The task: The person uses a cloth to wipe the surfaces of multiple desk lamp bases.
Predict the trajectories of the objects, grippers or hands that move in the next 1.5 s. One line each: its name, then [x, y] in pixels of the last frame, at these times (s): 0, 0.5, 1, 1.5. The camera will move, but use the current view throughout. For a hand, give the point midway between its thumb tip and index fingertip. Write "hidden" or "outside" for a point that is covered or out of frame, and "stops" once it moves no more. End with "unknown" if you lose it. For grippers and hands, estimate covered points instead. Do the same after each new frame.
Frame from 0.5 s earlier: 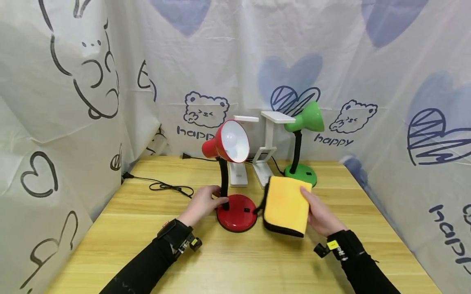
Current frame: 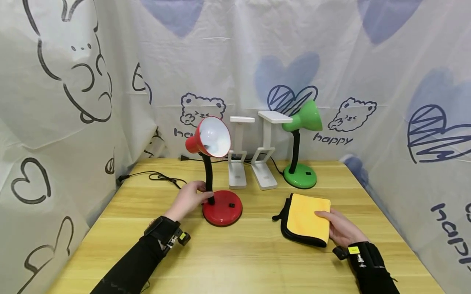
red desk lamp: [210, 173] [194, 156] [196, 155] hidden
yellow cloth with black trim: [307, 219] [312, 219] [320, 217] hidden
left hand: [209, 193] [193, 172] [194, 185] unknown
right hand: [314, 211] [319, 211] [329, 211] unknown

